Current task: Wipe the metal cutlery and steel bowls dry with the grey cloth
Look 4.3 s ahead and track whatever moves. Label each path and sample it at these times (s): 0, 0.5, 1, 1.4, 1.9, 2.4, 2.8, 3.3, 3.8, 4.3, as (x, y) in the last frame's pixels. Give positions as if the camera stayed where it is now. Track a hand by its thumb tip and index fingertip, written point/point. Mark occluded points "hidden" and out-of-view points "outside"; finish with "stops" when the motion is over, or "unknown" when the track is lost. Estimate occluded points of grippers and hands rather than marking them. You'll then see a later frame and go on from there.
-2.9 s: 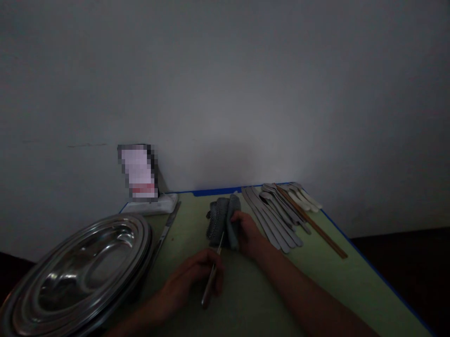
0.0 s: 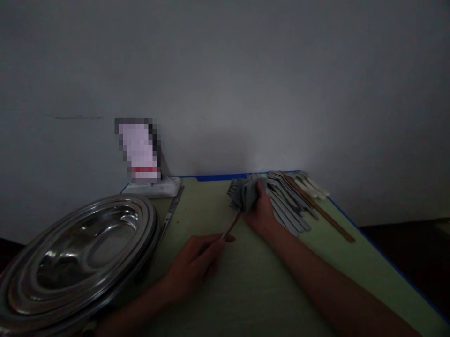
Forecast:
grey cloth: (245, 194) (247, 195) (247, 194) (235, 197) (222, 203) (221, 205) (222, 204) (222, 204) (223, 202) (226, 203)
steel table knife: (231, 226) (235, 231) (246, 233) (234, 223) (224, 207) (223, 207) (223, 207) (222, 206) (223, 209) (226, 225)
left hand: (227, 241)/(234, 243) (232, 263)/(239, 245) (244, 287)/(247, 279) (233, 251)/(228, 268) (229, 240)/(225, 254) (226, 233)/(219, 253) (226, 232)/(219, 259) (225, 233)/(217, 252) (229, 240)/(222, 253) (231, 253)/(223, 268)
right hand: (256, 182)/(244, 180) (254, 183)/(242, 182) (257, 177)/(244, 187) (240, 186)/(236, 194) (207, 220)/(226, 195) (209, 215)/(220, 197) (212, 212)/(219, 201) (211, 212)/(218, 204) (216, 205)/(220, 204) (229, 193)/(225, 202)

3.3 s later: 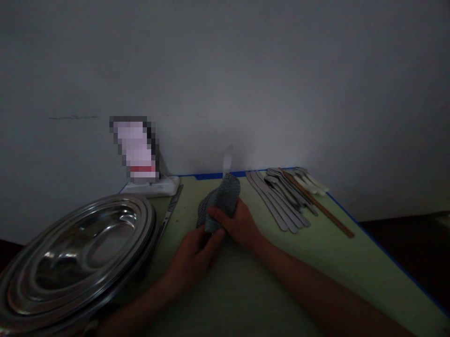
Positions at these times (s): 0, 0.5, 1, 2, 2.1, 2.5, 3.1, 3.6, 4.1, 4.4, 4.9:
grey cloth: (220, 201) (221, 200) (224, 201) (229, 198) (227, 199) (234, 195) (236, 196) (243, 194) (239, 198) (228, 207) (259, 180)
steel table knife: (220, 204) (221, 207) (225, 222) (224, 224) (223, 225) (230, 224) (230, 231) (234, 230) (232, 234) (227, 230) (243, 224)
left hand: (224, 231)/(216, 250) (227, 237)/(221, 250) (230, 250)/(222, 265) (225, 236)/(228, 248) (226, 234)/(229, 244) (231, 247)/(229, 259) (232, 251)/(232, 263) (232, 253)/(230, 262) (234, 256)/(230, 270) (230, 247)/(229, 255) (234, 261)/(233, 272)
right hand: (209, 210)/(217, 202) (214, 203)/(218, 202) (227, 191)/(223, 199) (229, 189)/(227, 199) (227, 191)/(226, 200) (238, 185)/(232, 194) (240, 184)/(234, 196) (248, 180)/(240, 189) (243, 186)/(230, 202) (234, 191)/(226, 206) (265, 166)/(253, 177)

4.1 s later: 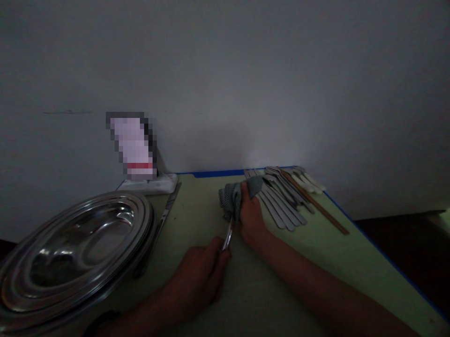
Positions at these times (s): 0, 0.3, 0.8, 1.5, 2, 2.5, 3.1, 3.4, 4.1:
grey cloth: (237, 196) (226, 205) (257, 178) (225, 201) (269, 177) (256, 188) (250, 177) (232, 190) (237, 191)
steel table knife: (230, 231) (225, 228) (241, 221) (225, 221) (242, 221) (239, 223) (206, 196) (218, 205) (236, 206)
left hand: (232, 252)/(228, 267) (227, 245)/(227, 252) (232, 258)/(230, 269) (227, 239)/(227, 248) (230, 246)/(230, 267) (233, 248)/(228, 271) (204, 222)/(206, 249) (210, 228)/(217, 244) (228, 244)/(235, 247)
right hand: (242, 184)/(228, 200) (232, 189)/(224, 204) (264, 165)/(251, 175) (230, 190)/(225, 206) (274, 161)/(271, 175) (261, 170)/(252, 181) (264, 164)/(256, 163) (236, 178)/(226, 178) (241, 174)/(232, 187)

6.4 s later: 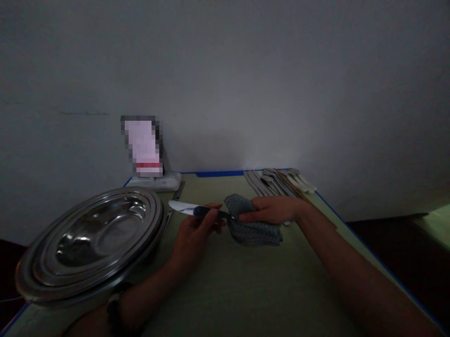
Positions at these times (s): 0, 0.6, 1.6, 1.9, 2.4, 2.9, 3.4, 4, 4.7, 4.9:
grey cloth: (252, 223) (279, 196) (240, 231) (240, 231) (240, 231) (240, 231) (240, 231) (233, 236) (244, 228) (240, 227)
steel table knife: (220, 214) (223, 212) (228, 210) (268, 177) (262, 194) (263, 195) (260, 196) (264, 199) stops
steel table knife: (169, 213) (169, 213) (169, 213) (169, 213) (169, 213) (169, 213) (169, 213) (169, 213) (202, 215) (205, 215)
left hand: (216, 209)/(221, 207) (213, 208)/(218, 208) (225, 218)/(221, 214) (227, 234)/(233, 226) (228, 239)/(236, 230) (227, 240)/(235, 231) (227, 242)/(235, 233) (212, 220)/(206, 201) (201, 221)/(197, 204) (194, 223)/(199, 228)
right hand: (239, 220)/(252, 233) (264, 189)/(274, 198) (229, 216)/(237, 228) (260, 179)/(260, 179) (267, 188)/(257, 183) (265, 189)/(259, 191) (262, 187)/(259, 189) (236, 217)/(232, 210) (236, 212)/(243, 211) (243, 231)/(240, 218)

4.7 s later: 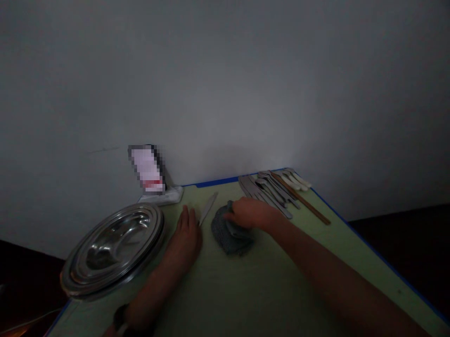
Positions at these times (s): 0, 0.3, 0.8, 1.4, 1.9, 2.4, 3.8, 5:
grey cloth: (231, 231) (228, 230) (241, 192) (210, 142) (189, 138) (175, 146) (204, 159) (204, 156)
steel table knife: (200, 223) (201, 222) (190, 202) (171, 162) (178, 161) (173, 173) (195, 176) (205, 167)
left hand: (198, 228)/(195, 213) (190, 230)/(197, 235) unknown
right hand: (225, 218)/(235, 216) (232, 234)/(232, 223) (252, 180)/(249, 181) (228, 143)/(223, 136) (217, 135)/(202, 141) (195, 149)/(188, 147) (232, 140)/(213, 144) (215, 148)/(212, 150)

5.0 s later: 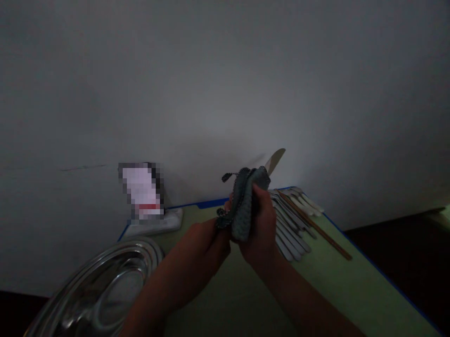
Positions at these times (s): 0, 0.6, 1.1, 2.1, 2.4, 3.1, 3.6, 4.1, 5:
grey cloth: (245, 199) (237, 197) (249, 200) (258, 186) (256, 184) (256, 195) (251, 196) (251, 198) (279, 195)
steel table knife: (240, 209) (239, 208) (236, 237) (233, 220) (231, 215) (222, 227) (223, 225) (227, 224) (249, 230)
left hand: (231, 233)/(229, 248) (235, 232)/(232, 263) (239, 249)/(221, 291) (231, 236)/(226, 246) (226, 230)/(219, 243) (213, 241)/(220, 238) (215, 241)/(224, 239) (224, 236)/(222, 249) (221, 263)/(231, 277)
right hand: (248, 183)/(241, 182) (241, 189)/(236, 183) (255, 174)/(243, 180) (274, 170)/(260, 170) (279, 171)/(257, 169) (269, 173)/(262, 175) (266, 173)/(255, 177) (264, 172)/(253, 178) (285, 169)/(278, 182)

